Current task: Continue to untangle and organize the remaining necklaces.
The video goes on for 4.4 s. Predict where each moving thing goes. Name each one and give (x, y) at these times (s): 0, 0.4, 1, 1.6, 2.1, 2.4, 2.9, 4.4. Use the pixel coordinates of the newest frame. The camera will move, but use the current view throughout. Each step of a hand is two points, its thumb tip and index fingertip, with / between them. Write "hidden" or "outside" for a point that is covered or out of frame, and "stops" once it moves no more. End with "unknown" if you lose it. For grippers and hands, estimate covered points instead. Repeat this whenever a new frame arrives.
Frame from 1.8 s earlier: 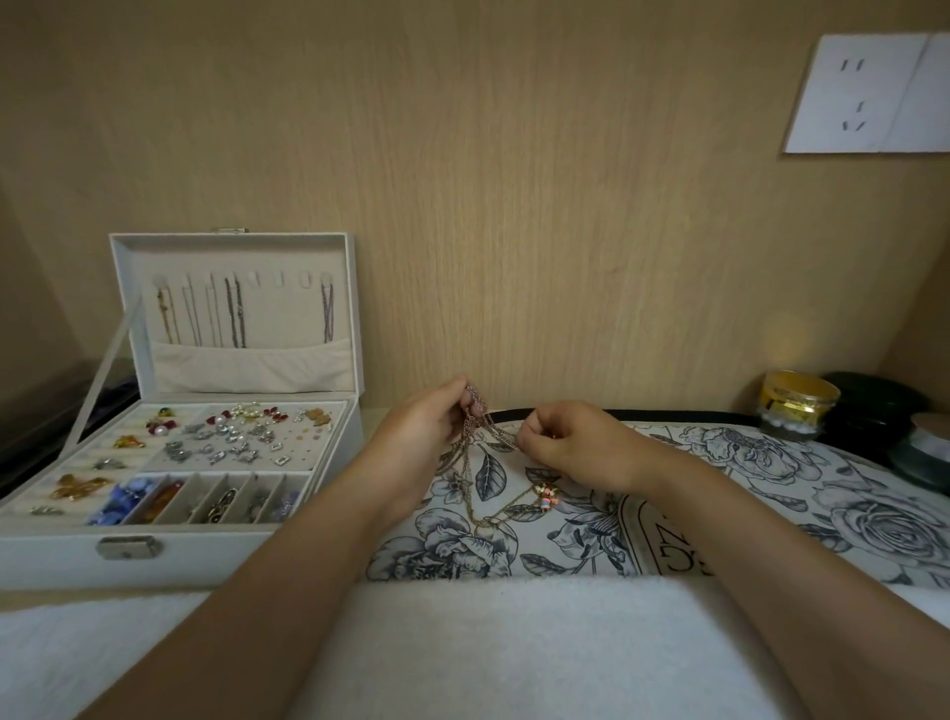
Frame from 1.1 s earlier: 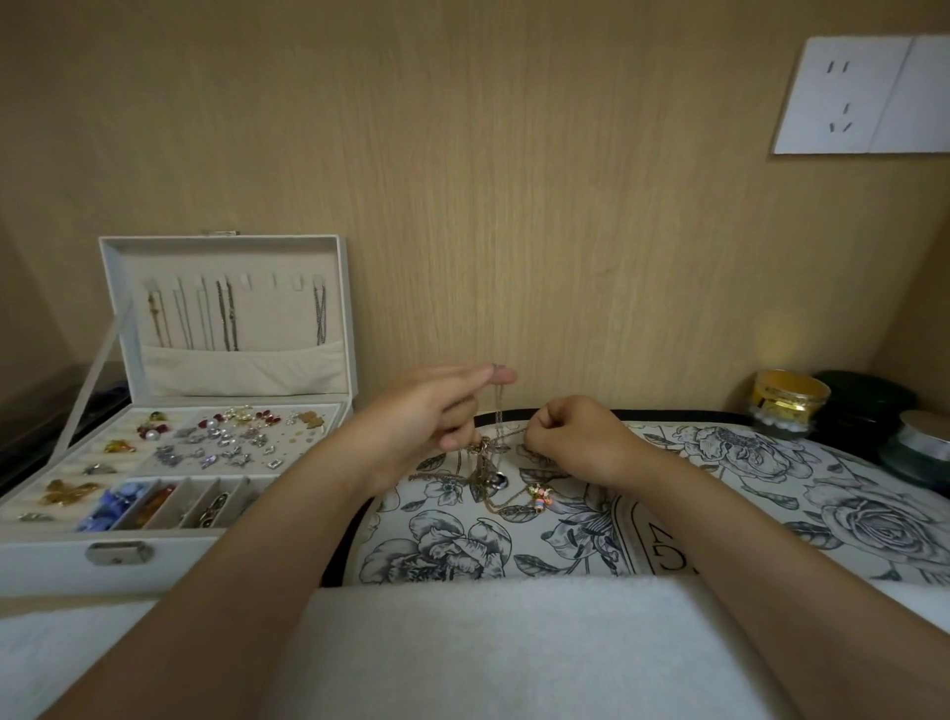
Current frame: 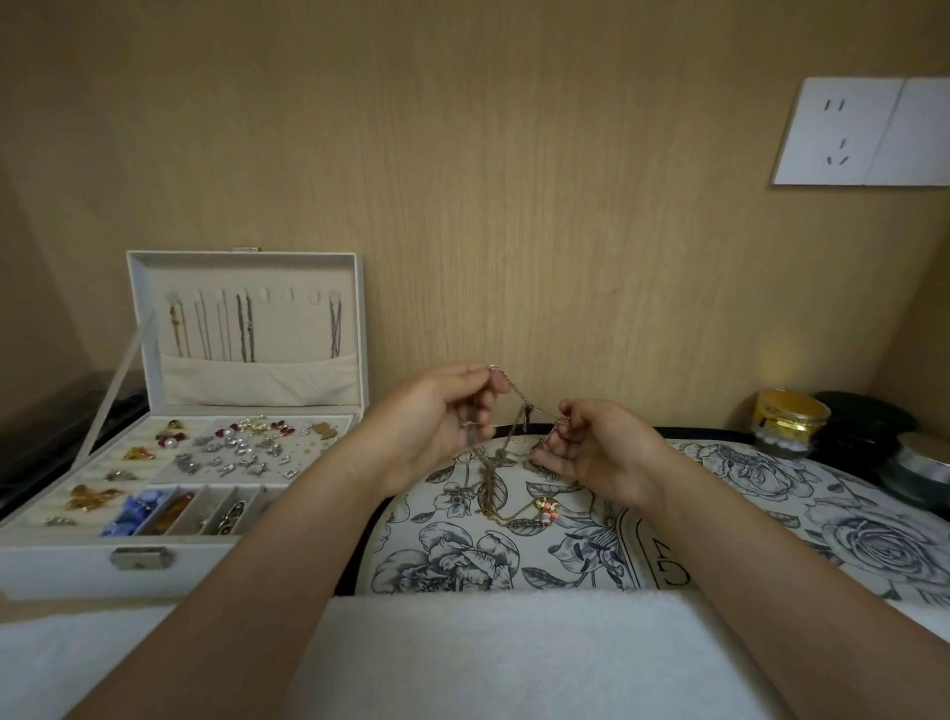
rose-gold chain necklace: (543, 463) (545, 483) (545, 483) (551, 475) (558, 476) (555, 477) (549, 472) (546, 475)
silver necklace with ring pendant: (508, 419) (499, 421) (489, 453) (478, 436) (483, 409) (488, 403) (476, 431) (511, 409)
left hand: (486, 379)/(506, 391) (471, 362)/(471, 379) (496, 413)/(500, 427) (463, 415)/(470, 443) (463, 396)/(460, 412) (468, 381)/(471, 411) (458, 424)/(446, 430) (474, 377)/(473, 380)
right hand: (565, 432)/(555, 413) (541, 419)/(508, 426) (524, 394)/(508, 410) (626, 357)/(616, 364) (520, 404)/(522, 435) (544, 380)/(548, 419) (536, 406)/(562, 435) (516, 417)/(506, 435)

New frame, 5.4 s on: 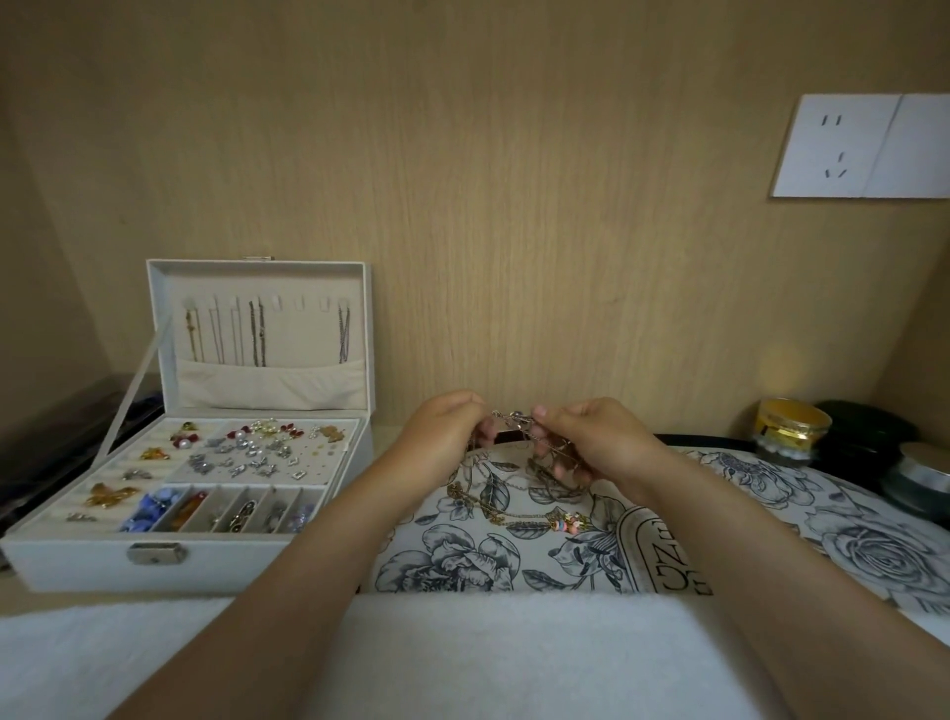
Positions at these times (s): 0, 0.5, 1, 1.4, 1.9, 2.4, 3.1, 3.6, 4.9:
rose-gold chain necklace: (555, 469) (540, 458) (545, 466) (552, 468) (547, 477) (549, 461) (549, 470) (543, 448) (543, 488)
silver necklace with ring pendant: (515, 422) (493, 432) (496, 475) (497, 481) (498, 481) (486, 470) (487, 479) stops
left hand: (481, 410)/(490, 434) (493, 408)/(506, 433) (504, 402)/(507, 418) (496, 398)/(506, 422) (497, 395)/(503, 418) (454, 360)/(463, 376) (478, 385)/(493, 404) (475, 409)/(475, 418) (495, 423)/(492, 434)
right hand: (532, 409)/(532, 438) (539, 391)/(544, 409) (518, 411)/(516, 412) (518, 413)/(509, 423) (522, 386)/(535, 426) (581, 396)/(578, 415) (518, 390)/(500, 402) (567, 384)/(586, 425) (537, 462)/(508, 432)

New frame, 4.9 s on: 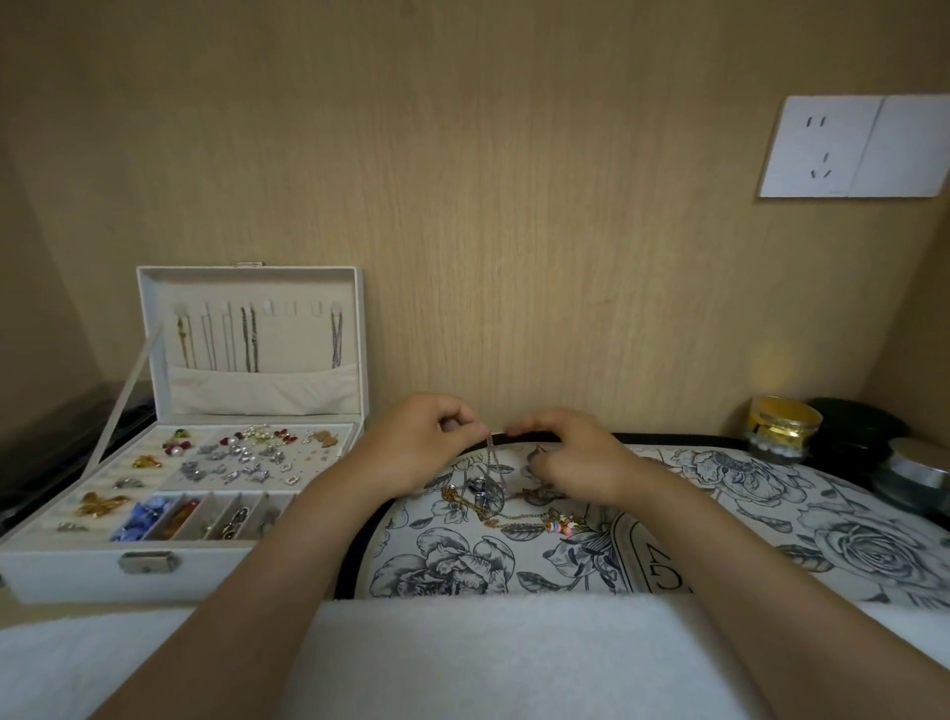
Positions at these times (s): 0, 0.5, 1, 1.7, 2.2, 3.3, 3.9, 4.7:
rose-gold chain necklace: (537, 490) (526, 477) (538, 483) (583, 457) (589, 458) (583, 433) (596, 469) (585, 451)
silver necklace with ring pendant: (481, 484) (478, 483) (483, 484) (485, 484) (483, 481) (464, 498) hidden hidden
left hand: (488, 426)/(486, 437) (479, 422)/(485, 437) (463, 385)/(472, 406) (418, 350)/(415, 371) (422, 423)/(425, 420) (488, 415)/(476, 425) (448, 440)/(455, 430) (477, 401)/(485, 416)
right hand: (531, 464)/(502, 434) (508, 421)/(498, 434) (513, 409)/(506, 426) (593, 402)/(583, 422) (579, 407)/(578, 426) (608, 392)/(596, 408) (612, 443)/(611, 438) (602, 395)/(592, 415)

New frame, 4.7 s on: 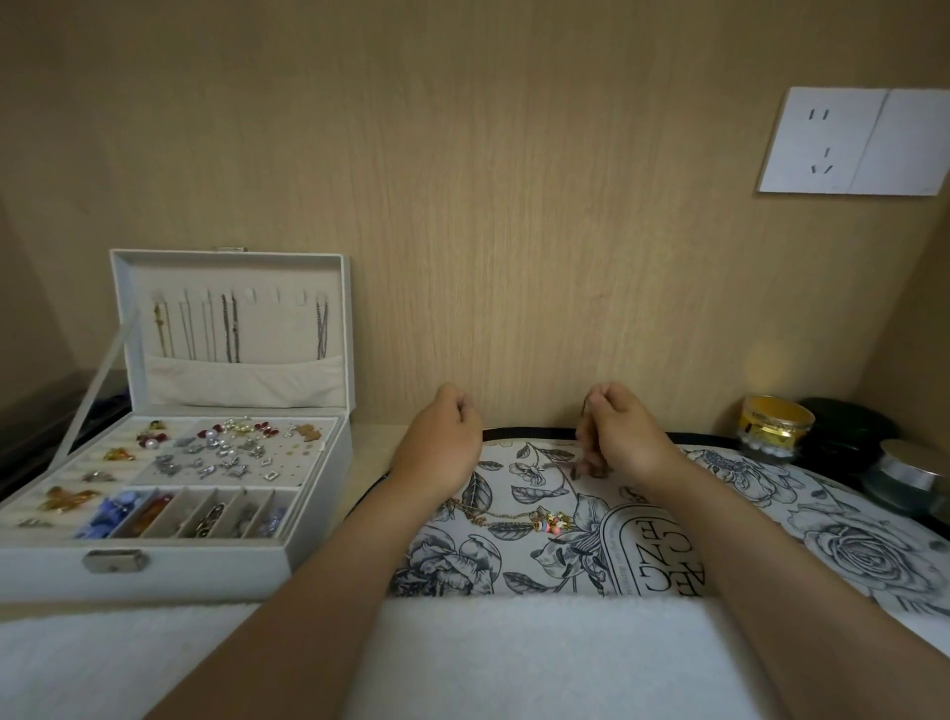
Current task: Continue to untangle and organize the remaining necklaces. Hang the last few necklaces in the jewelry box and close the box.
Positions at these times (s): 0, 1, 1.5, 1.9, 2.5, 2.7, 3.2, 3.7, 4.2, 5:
rose-gold chain necklace: (576, 448) (521, 432) (395, 318) (253, 276) (238, 297) (247, 310) (246, 324) (242, 304) (224, 310) (246, 336)
left hand: (467, 395)/(475, 411) (514, 386)/(513, 400) (371, 294)/(379, 315) (231, 265)/(227, 283) (227, 290)/(218, 318) (229, 307)/(232, 328) (230, 333)/(239, 319) (257, 359)/(260, 370) (233, 332)/(239, 345) (229, 363)/(241, 361)
right hand: (594, 392)/(583, 411) (517, 397)/(514, 417) (411, 325)/(410, 352) (268, 269)/(270, 287) (261, 292)/(272, 304) (251, 324)/(259, 344) (235, 356)/(238, 380) (240, 312)/(255, 341) (206, 383)/(232, 395) (245, 328)/(239, 332)

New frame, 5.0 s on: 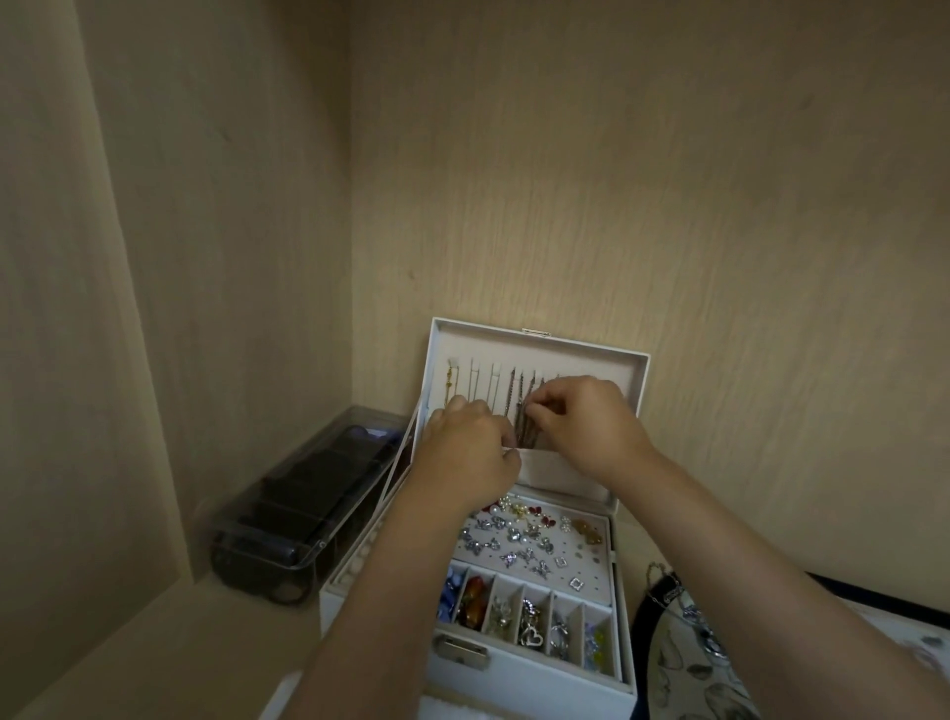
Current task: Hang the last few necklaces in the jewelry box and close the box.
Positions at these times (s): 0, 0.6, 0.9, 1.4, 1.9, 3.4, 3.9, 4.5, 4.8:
silver necklace with ring pendant: (707, 638) (707, 638) (707, 638) (705, 631) (742, 643) (720, 581) (601, 446) (570, 416) (579, 420)
left hand: (517, 440)/(518, 436) (600, 445)/(604, 444) (707, 530)/(705, 529) (704, 586)/(707, 573) (753, 553)/(754, 544) (618, 392)/(612, 413) (547, 364)/(531, 400) (562, 410)/(563, 432) (590, 419)/(601, 424)
right hand: (531, 406)/(522, 409) (614, 471)/(597, 450) (718, 575)/(715, 577) (736, 592)/(745, 608) (764, 519)/(770, 539) (647, 430)/(635, 435) (588, 355)/(597, 373) (573, 416)/(573, 451) (555, 468)/(563, 493)

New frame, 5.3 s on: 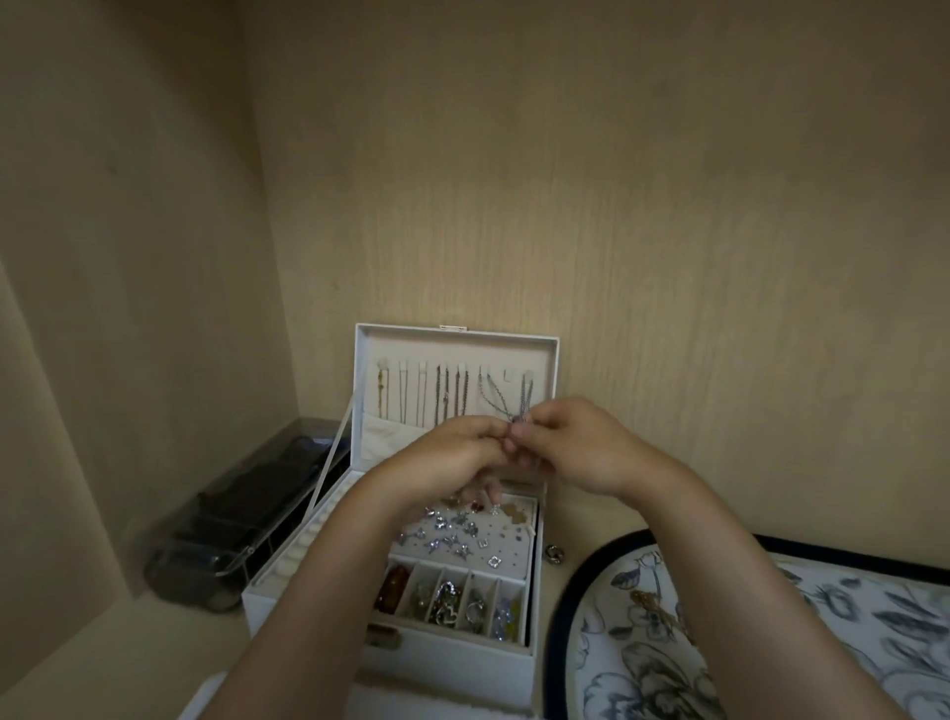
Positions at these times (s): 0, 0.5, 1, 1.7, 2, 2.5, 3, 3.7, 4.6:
silver necklace with ring pendant: (505, 413) (507, 435) (496, 417) (483, 399) stops
gold necklace with pink flower pendant: (650, 612) (650, 612) (650, 612) (650, 612) (650, 612) (650, 612) (714, 635) (734, 622) (641, 573)
left hand: (515, 455)/(526, 449) (514, 407)/(522, 415) (452, 431)/(458, 420) (470, 443)/(465, 434) (516, 441)/(515, 431) (654, 572)/(657, 569) (638, 580)/(634, 578) (665, 513)/(660, 511) (633, 472)/(645, 493)
right hand: (509, 426)/(510, 456) (500, 468)/(520, 490) (495, 371)/(487, 389) (478, 450)/(467, 444) (529, 455)/(511, 441) (668, 619)/(664, 606) (660, 614)/(661, 607) (677, 488)/(686, 516) (642, 507)/(616, 477)

